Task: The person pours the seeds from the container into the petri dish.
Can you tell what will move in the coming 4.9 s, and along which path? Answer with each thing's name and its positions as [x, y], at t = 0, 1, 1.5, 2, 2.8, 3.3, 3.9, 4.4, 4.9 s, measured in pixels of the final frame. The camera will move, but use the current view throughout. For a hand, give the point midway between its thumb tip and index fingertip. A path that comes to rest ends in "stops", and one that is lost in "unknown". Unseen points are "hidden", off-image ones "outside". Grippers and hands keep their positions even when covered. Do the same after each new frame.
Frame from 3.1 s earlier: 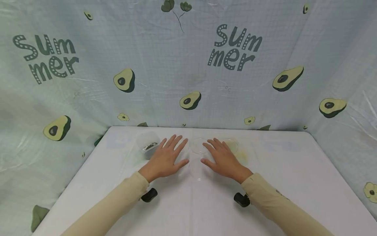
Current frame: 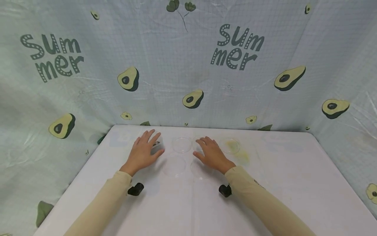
clear plastic seed container: [155, 144] [155, 144] [155, 144] [155, 144] [154, 141] [154, 140] [156, 137] [160, 136] [162, 135]
left hand: [159, 142] [151, 139] [149, 140] [148, 140] [148, 140] [149, 138] [152, 136] [156, 135] [157, 135]

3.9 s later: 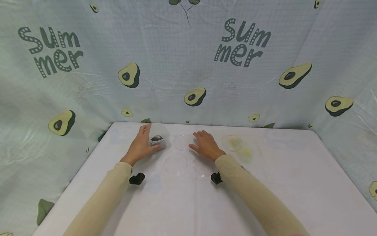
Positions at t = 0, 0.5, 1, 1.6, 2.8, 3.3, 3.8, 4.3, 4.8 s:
clear plastic seed container: [158, 136] [162, 134] [164, 133] [166, 133] [168, 133] [168, 133] [169, 133] [171, 133] [172, 133]
left hand: [153, 134] [157, 133] [159, 133] [161, 133] [164, 132] [164, 133] [164, 132] [165, 133] [167, 131]

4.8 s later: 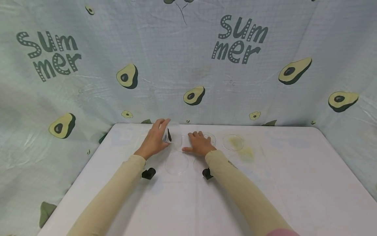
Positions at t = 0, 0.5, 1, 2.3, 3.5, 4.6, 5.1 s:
left hand: [167, 131] [169, 132] [171, 132] [176, 131] [175, 130] [171, 130] [167, 131]

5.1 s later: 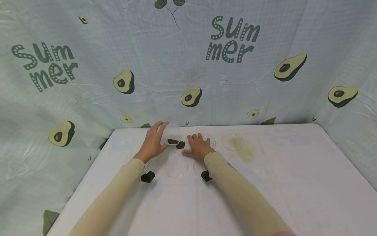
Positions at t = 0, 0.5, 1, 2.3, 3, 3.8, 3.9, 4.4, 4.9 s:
clear plastic seed container: [171, 134] [166, 135] [162, 136] [157, 138] stops
left hand: [165, 133] [161, 134] [157, 135] [150, 138] stops

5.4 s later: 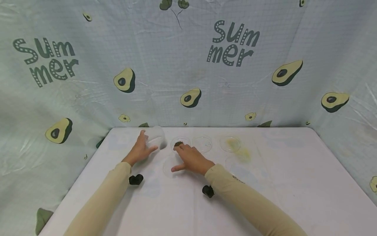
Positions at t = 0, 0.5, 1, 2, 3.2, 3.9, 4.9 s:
clear petri dish lid: [174, 167] [174, 167] [174, 167] [175, 168] [179, 160] [181, 156] [181, 152]
right hand: [171, 159] [170, 163] [171, 168] [172, 168] [176, 160] [177, 157] [178, 154]

